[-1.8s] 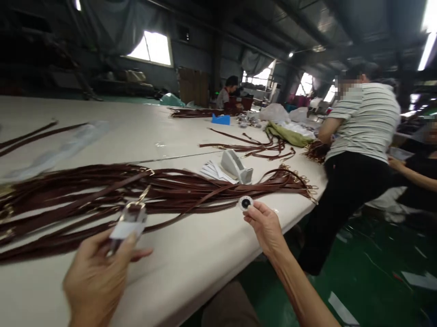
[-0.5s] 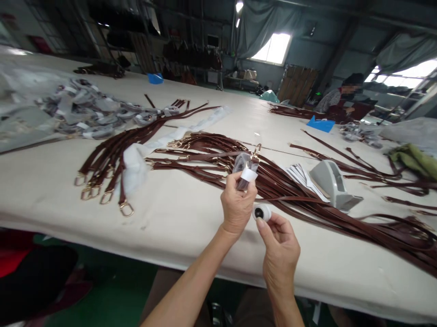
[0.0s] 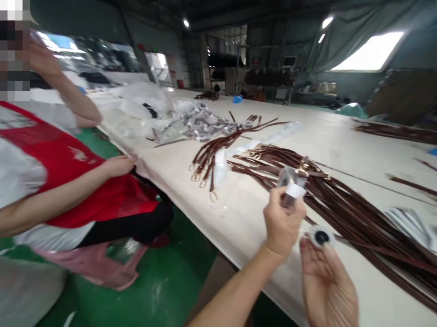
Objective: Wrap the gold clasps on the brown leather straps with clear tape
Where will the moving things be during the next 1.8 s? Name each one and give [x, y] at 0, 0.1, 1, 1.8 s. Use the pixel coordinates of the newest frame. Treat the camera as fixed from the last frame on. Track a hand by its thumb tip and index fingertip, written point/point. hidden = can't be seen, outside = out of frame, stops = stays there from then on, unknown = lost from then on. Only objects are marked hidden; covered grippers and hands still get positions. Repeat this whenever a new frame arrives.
coiled brown strap with gold clasp and white wrap: [292, 185] [288, 184] [311, 191] [359, 198]
clear tape roll with black core: [321, 238] [318, 233] [356, 260] [366, 261]
left hand: [304, 202]/[296, 196] [297, 197]/[288, 192] [322, 205]/[305, 196] [374, 215]/[351, 203]
right hand: [327, 248]/[329, 242] [323, 241]/[322, 235] [366, 270]/[358, 257] [384, 268]/[371, 258]

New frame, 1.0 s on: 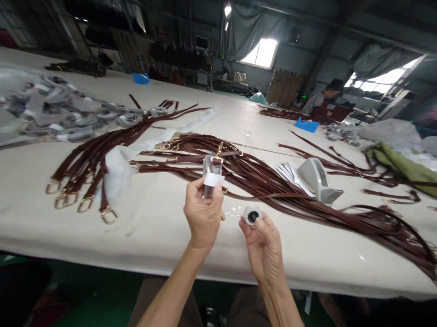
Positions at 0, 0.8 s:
coiled brown strap with gold clasp and white wrap: [212, 174] [246, 169]
left hand: [222, 184]/[210, 181] [254, 179]/[243, 175]
right hand: [256, 221]/[254, 213] [265, 213]/[261, 209]

